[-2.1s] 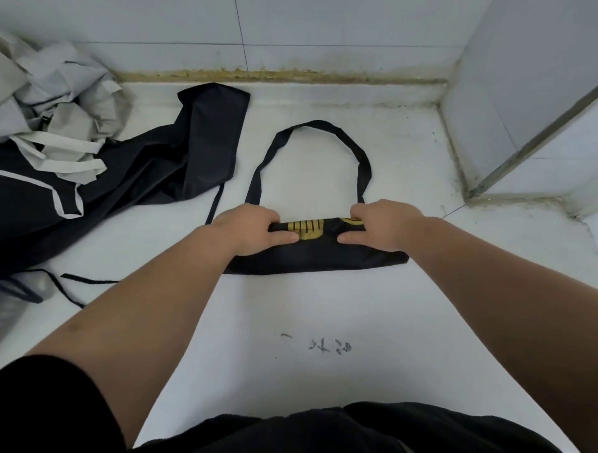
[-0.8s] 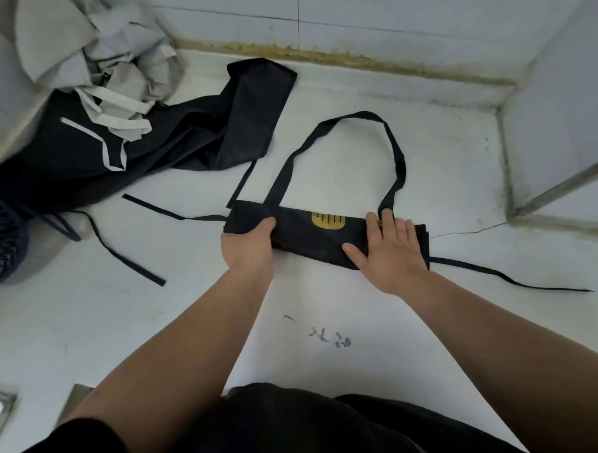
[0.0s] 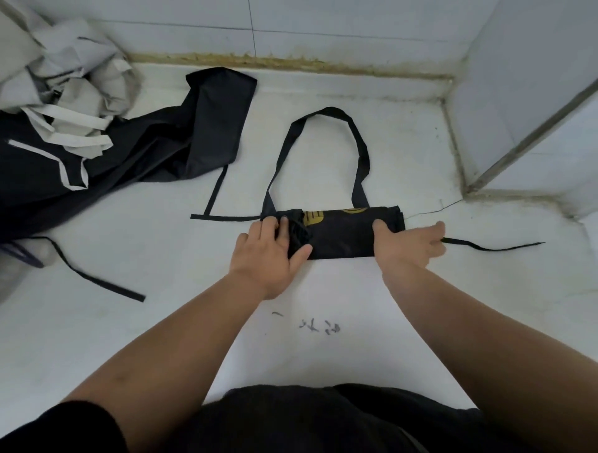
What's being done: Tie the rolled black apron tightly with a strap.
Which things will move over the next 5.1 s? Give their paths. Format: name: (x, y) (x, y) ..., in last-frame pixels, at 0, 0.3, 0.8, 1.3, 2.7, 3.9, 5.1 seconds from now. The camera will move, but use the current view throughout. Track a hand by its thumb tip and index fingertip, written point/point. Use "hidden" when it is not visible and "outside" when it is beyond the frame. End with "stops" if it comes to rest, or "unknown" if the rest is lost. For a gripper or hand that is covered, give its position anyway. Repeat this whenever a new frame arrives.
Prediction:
black apron with yellow print: (332, 234) (330, 229) (314, 234) (312, 233) stops
left hand: (304, 239)/(283, 208) (290, 234)/(284, 208) (291, 238)/(293, 217) (305, 232)/(308, 233) (315, 213)/(319, 237) (305, 212)/(315, 215) (310, 220)/(314, 220)
right hand: (378, 221)/(435, 225) (382, 207)/(392, 223) (350, 242)/(330, 238) (311, 230)/(313, 221) (304, 202)/(309, 239) (308, 226)/(314, 242) (323, 219)/(312, 196)

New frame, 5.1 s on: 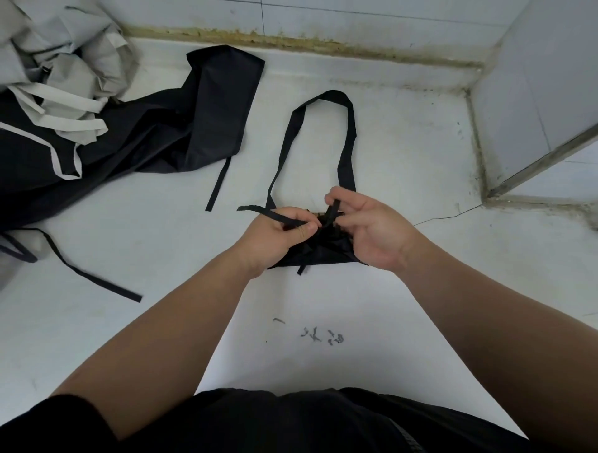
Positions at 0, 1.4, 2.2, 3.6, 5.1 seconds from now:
black apron with yellow print: (318, 243) (314, 243) (311, 240) (315, 208) (319, 216)
left hand: (317, 223)/(322, 225) (296, 231)/(300, 239) (260, 244)/(271, 239) (266, 208)/(267, 203) (313, 232)/(284, 210)
right hand: (331, 223)/(321, 199) (321, 232)/(322, 229) (352, 230)/(360, 240) (343, 202)/(353, 211) (322, 226)/(346, 202)

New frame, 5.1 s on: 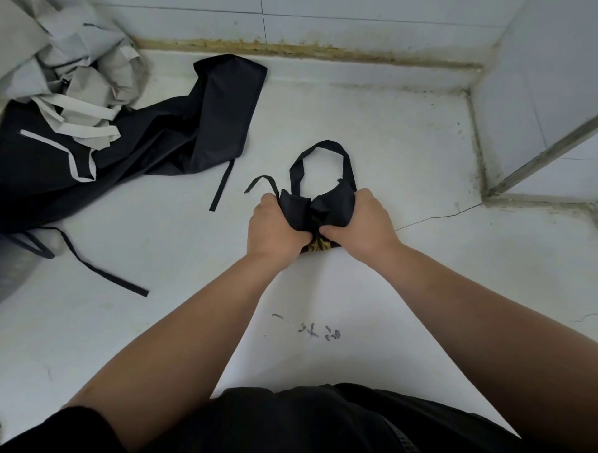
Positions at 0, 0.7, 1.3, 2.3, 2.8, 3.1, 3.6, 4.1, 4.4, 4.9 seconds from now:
black apron with yellow print: (318, 215) (317, 215) (308, 217) (311, 241) (312, 244) (312, 245) (310, 244) (315, 249) stops
left hand: (311, 231)/(283, 209) (314, 219)/(294, 206) (300, 207)/(295, 214) (304, 212)/(308, 211) (308, 212)/(303, 215) (309, 213)/(306, 212) (302, 214)/(303, 215) (307, 213)/(306, 215) (306, 216)/(304, 221) (304, 219)/(305, 224)
right hand: (320, 225)/(344, 201) (321, 230)/(344, 205) (326, 199)/(312, 182) (315, 206)/(296, 206) (309, 201)/(316, 224) (311, 203)/(309, 219) (309, 221)/(313, 233) (314, 221)/(313, 218) (317, 224)/(306, 218) (311, 227)/(291, 224)

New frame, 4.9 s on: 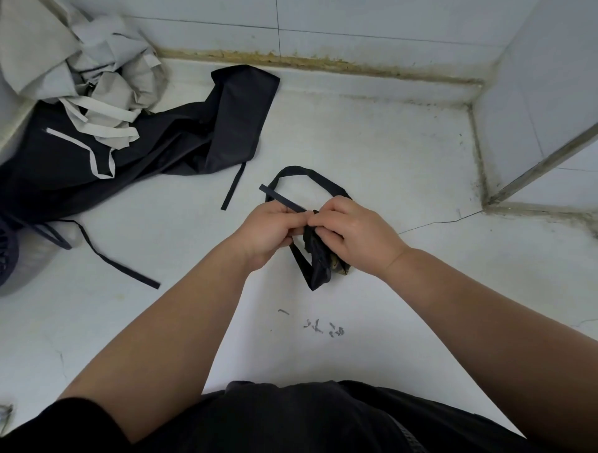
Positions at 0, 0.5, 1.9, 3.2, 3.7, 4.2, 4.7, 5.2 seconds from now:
black apron with yellow print: (321, 250) (321, 246) (330, 246) (320, 241) (321, 238) (319, 245) (326, 249) (325, 243)
left hand: (312, 218)/(313, 222) (318, 212)/(322, 219) (319, 216)/(314, 219) (297, 216)/(298, 219) (305, 218)/(310, 206) (313, 205)/(324, 210) (318, 230)/(319, 214) (314, 217)/(313, 212)
right hand: (319, 225)/(300, 222) (335, 213)/(324, 210) (331, 204)/(330, 206) (352, 184)/(340, 207) (330, 202)/(326, 211) (322, 210)/(317, 214) (328, 207)/(325, 213) (323, 209)/(320, 212)

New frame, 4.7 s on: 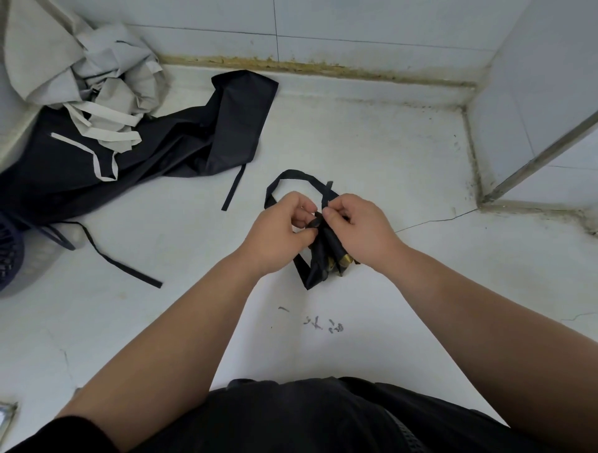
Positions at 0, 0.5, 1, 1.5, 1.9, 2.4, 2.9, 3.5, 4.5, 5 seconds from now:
black apron with yellow print: (325, 247) (323, 241) (324, 237) (324, 239) (317, 242) (313, 242) (291, 186) (316, 274) outside hidden
left hand: (317, 228)/(317, 213) (313, 216)/(312, 210) (317, 218)/(311, 210) (317, 211)/(317, 212) (279, 231)/(283, 233) (330, 240)/(298, 227) (286, 212)/(273, 196) (361, 248)/(377, 256) unknown
right hand: (326, 205)/(324, 211) (322, 208)/(318, 211) (322, 211)/(324, 221) (329, 217)/(324, 226) (342, 206)/(332, 210) (326, 225)/(313, 225) (375, 238)/(381, 253) (462, 275)/(455, 260) unknown

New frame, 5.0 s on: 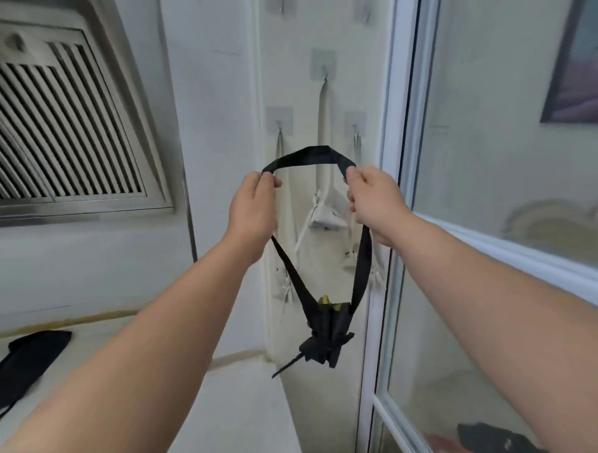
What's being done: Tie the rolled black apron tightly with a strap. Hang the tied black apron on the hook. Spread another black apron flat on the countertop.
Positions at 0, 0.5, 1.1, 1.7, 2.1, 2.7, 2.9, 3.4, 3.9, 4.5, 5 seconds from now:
black apron with yellow print: (326, 329) (300, 205) (296, 150) (311, 187) (311, 187) hidden hidden hidden hidden hidden hidden
second black apron: (21, 369) (21, 369) (21, 369) (21, 369) (21, 369) (21, 369) (21, 369) (21, 369) outside outside (38, 396)
left hand: (265, 178)/(279, 189) (258, 62)/(267, 60) (254, 20)/(264, 26) (288, 84)/(285, 67) (265, 153)/(267, 145) outside outside outside outside outside outside
right hand: (350, 167)/(344, 190) (322, 55)/(318, 72) (301, 17)/(312, 31) (313, 80)/(317, 67) (296, 137)/(288, 140) outside outside outside outside/(36, 366) (7, 352)/(15, 336) (33, 344)/(25, 331)

